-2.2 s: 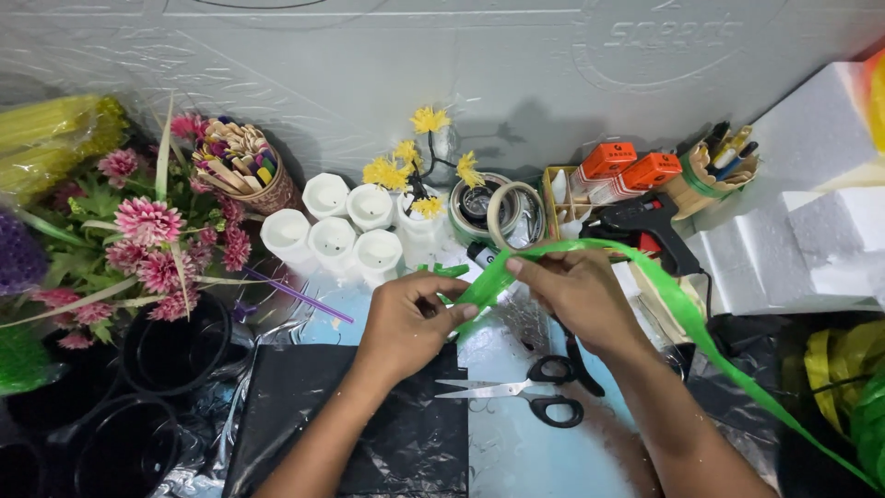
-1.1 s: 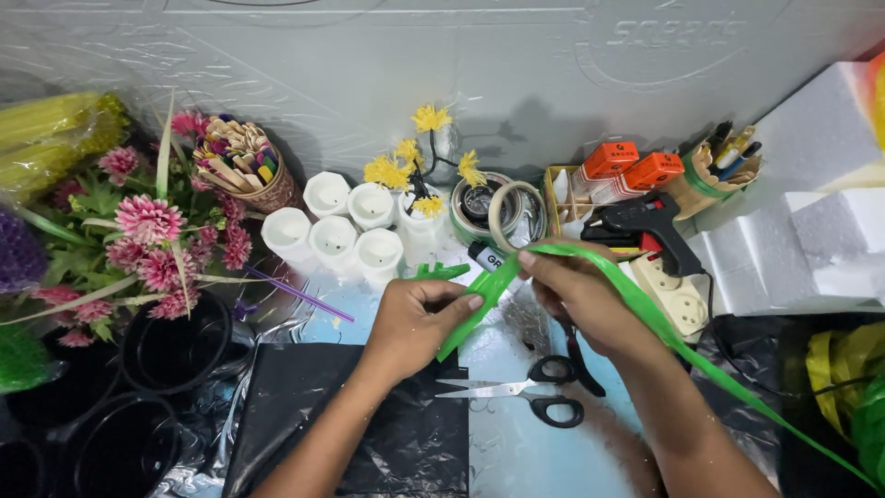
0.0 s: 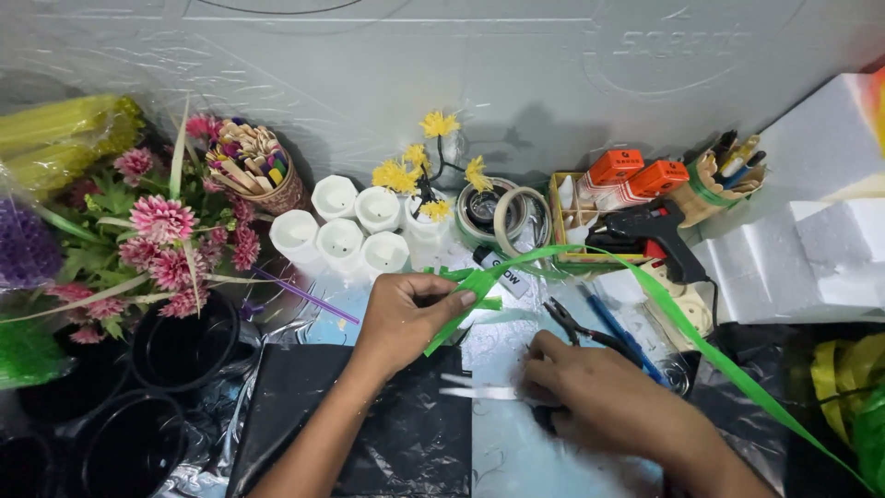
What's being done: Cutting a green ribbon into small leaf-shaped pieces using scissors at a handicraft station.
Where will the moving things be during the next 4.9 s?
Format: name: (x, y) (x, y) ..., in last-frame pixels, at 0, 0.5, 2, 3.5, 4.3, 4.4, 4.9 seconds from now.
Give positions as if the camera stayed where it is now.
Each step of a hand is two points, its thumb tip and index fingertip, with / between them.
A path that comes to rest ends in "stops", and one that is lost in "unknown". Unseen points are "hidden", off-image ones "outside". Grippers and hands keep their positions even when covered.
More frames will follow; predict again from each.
black-handled scissors: (526, 394) (563, 344) (546, 343) (517, 359) stops
long green ribbon strip: (661, 297) (652, 297) (650, 316) (651, 344) (676, 353) (676, 353) (527, 320)
short green ribbon piece: hidden hidden hidden (448, 291) (440, 296) (443, 297) (459, 315)
left hand: (472, 294)/(471, 300) (458, 293)/(457, 290) (468, 309)/(468, 305) (446, 285)/(440, 277) (462, 288)/(464, 290) (469, 290)/(468, 290) (485, 324)/(487, 321)
right hand: (565, 419)/(547, 395) (574, 398)/(567, 347) (541, 371)/(531, 335) (550, 403)/(528, 369) (548, 287)/(546, 283) (545, 288)/(539, 285) (526, 323)/(509, 308)

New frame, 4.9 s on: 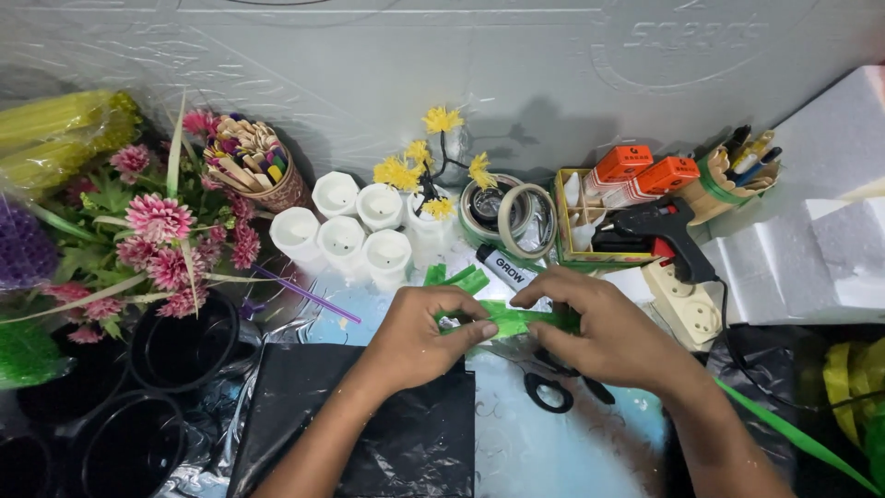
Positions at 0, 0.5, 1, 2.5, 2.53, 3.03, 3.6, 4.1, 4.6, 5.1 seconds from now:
long green ribbon strip: (532, 321) (526, 321) (530, 310) (511, 289) (512, 289) (510, 296) (507, 307) (507, 307) (515, 332) (526, 327)
short green ribbon piece: (463, 315) (464, 318) (496, 296) (484, 283) (485, 283) (482, 289) (487, 298) (487, 298) (495, 316) (505, 334)
left hand: (489, 325)/(492, 322) (489, 318)/(491, 320) (473, 287)/(490, 274) (442, 269)/(460, 265) (442, 269)/(460, 264) (473, 284)/(471, 272) (473, 286)/(476, 282) (463, 283)/(471, 280) (490, 339)/(503, 329) (489, 344)/(497, 334)
right hand: (532, 325)/(515, 309) (532, 320)/(526, 321) (561, 305)/(555, 305) (549, 294)/(547, 303) (547, 295)/(546, 303) (540, 301)/(544, 313) (538, 308)/(525, 306) (538, 320)/(525, 324) (525, 333)/(520, 334) (556, 317)/(551, 320)

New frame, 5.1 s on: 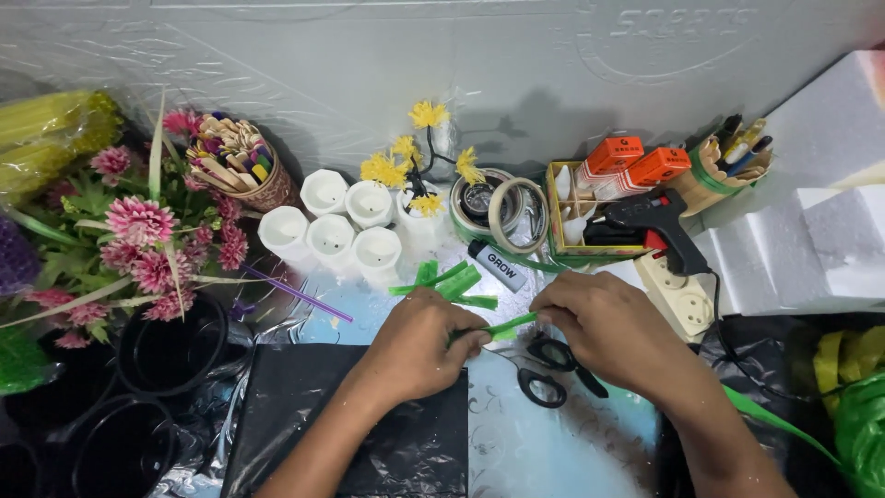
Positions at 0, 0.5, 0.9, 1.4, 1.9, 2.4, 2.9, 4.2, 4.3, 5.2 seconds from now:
black-handled scissors: (528, 365) (527, 367) (531, 386) (565, 400) (543, 376) (539, 374) (547, 378) (527, 407) stops
long green ribbon strip: (517, 324) (656, 372) (646, 382) (632, 372) (663, 366) (655, 369) (629, 374) stops
short green ribbon piece: (495, 331) (488, 331) (485, 328) (484, 327) (489, 338) (488, 335) (481, 319) (398, 243) stops
short green ribbon piece: hidden hidden hidden hidden hidden hidden hidden (439, 297) (439, 297) (459, 313)
left hand: (479, 341)/(488, 331) (489, 328)/(479, 353) (484, 325)/(478, 355) (487, 320)/(483, 348) (494, 336)/(491, 352) (491, 332)/(489, 354) (481, 321)/(480, 346) (393, 250)/(397, 246) stops
right hand: (546, 313)/(541, 316) (572, 398)/(546, 373) (549, 418)/(547, 392) (580, 425)/(568, 405) (537, 400)/(530, 371) (534, 403)/(530, 369) (536, 397)/(534, 364) (501, 341)/(499, 324) (470, 325)/(460, 304) (520, 299)/(505, 285)

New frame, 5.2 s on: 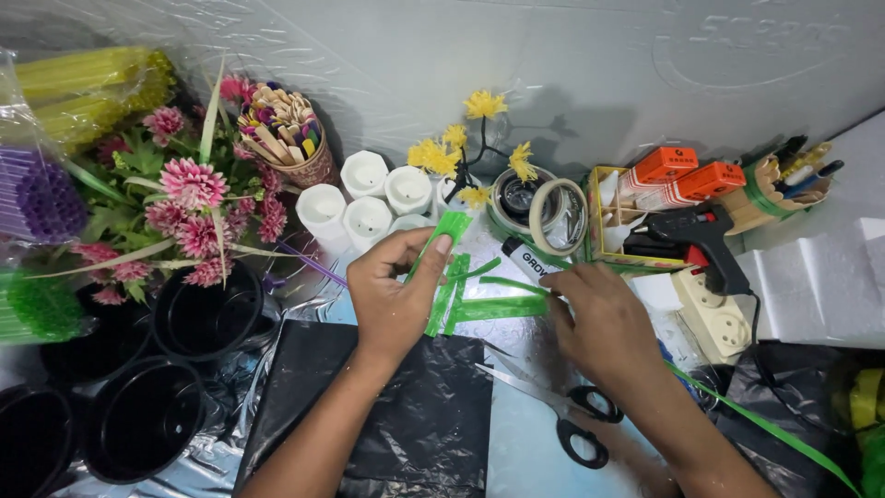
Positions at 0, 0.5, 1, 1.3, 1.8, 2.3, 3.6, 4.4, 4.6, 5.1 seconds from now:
long green ribbon strip: (698, 389) (698, 389) (698, 389) (698, 389) (698, 389) (735, 393) (592, 346) (605, 281) (583, 308) (580, 326)
short green ribbon piece: (445, 235) (448, 234) (450, 233) (451, 234) (465, 249) (478, 277) (515, 318) hidden hidden hidden
short green ribbon piece: (498, 307) (484, 321) (505, 316) stops
left hand: (444, 241)/(443, 232) (448, 242)/(447, 234) (448, 243)/(447, 235) (448, 241)/(448, 235) (466, 248)/(469, 244) (489, 266)/(495, 264) (549, 332)/(545, 326) (444, 242)/(460, 230) (503, 284)/(503, 236) (538, 321)/(526, 282)
right hand: (554, 299)/(541, 284) (509, 320)/(501, 309) (496, 277)/(496, 280) (537, 284)/(522, 287) (511, 278)/(504, 248) (534, 265)/(529, 263) (603, 327)/(581, 320) (627, 298)/(617, 292) (600, 321)/(587, 316) (580, 331)/(559, 324)

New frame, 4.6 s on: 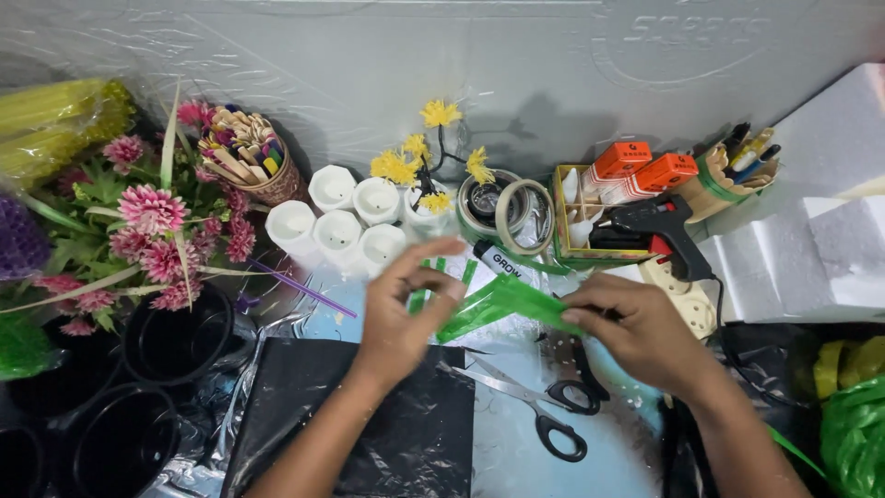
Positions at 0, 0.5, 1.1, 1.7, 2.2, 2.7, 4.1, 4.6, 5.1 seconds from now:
black-handled scissors: (536, 400) (536, 400) (536, 400) (536, 400) (536, 400) (536, 415) (584, 415) (569, 403) (563, 399)
long green ribbon strip: (536, 304) (530, 322) (539, 343) (542, 334) (570, 337) (669, 381) (667, 381) (664, 379) (660, 374)
left hand: (464, 287)/(461, 240) (506, 321)/(493, 284) (542, 354)/(527, 348) (521, 339)/(515, 343) (520, 335)/(506, 353) (527, 340)/(516, 354) (528, 341)/(504, 367) stops
right hand: (565, 317)/(553, 313) (546, 328)/(526, 323) (544, 352)/(544, 357) (563, 342)/(539, 335) (571, 394)/(578, 392) (546, 454)/(543, 398) (589, 458)/(575, 412) (563, 437)/(553, 403) (558, 431)/(551, 403)

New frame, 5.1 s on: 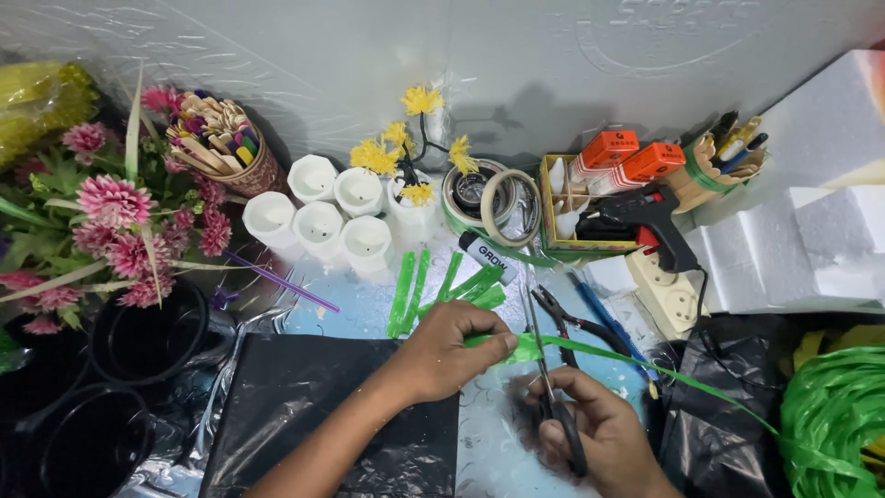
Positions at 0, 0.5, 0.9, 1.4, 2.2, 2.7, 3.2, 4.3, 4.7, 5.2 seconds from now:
black-handled scissors: (548, 390) (553, 391) (538, 378) (530, 389) (537, 394) stops
long green ribbon strip: (643, 365) (673, 347) (673, 347) (673, 347) (556, 323) (552, 335) (578, 346) (627, 370) (606, 339) (547, 333)
coil of green ribbon: (835, 422) (835, 422) (835, 422) (835, 422) (835, 422) (835, 422) (835, 422) (827, 410) (823, 402) (744, 390)
short green ribbon piece: hidden (482, 339) (467, 290) (460, 285) (533, 354) (539, 364) (520, 340) hidden hidden hidden
left hand: (516, 335)/(487, 362) (514, 336)/(479, 362) (475, 297)/(475, 297) (469, 289)/(462, 271) (509, 340)/(530, 342) (523, 344)/(541, 352) (509, 333)/(523, 328) (514, 344)/(532, 347) (500, 338)/(511, 331) (473, 331)/(479, 325)
right hand: (542, 422)/(536, 395) (539, 419)/(539, 393) (529, 417)/(543, 383) (548, 433)/(530, 397) (586, 343)/(574, 339) (584, 356)/(579, 347) (638, 375)/(631, 357) (735, 475)/(776, 421) (743, 462)/(766, 469) (630, 436)/(682, 404)

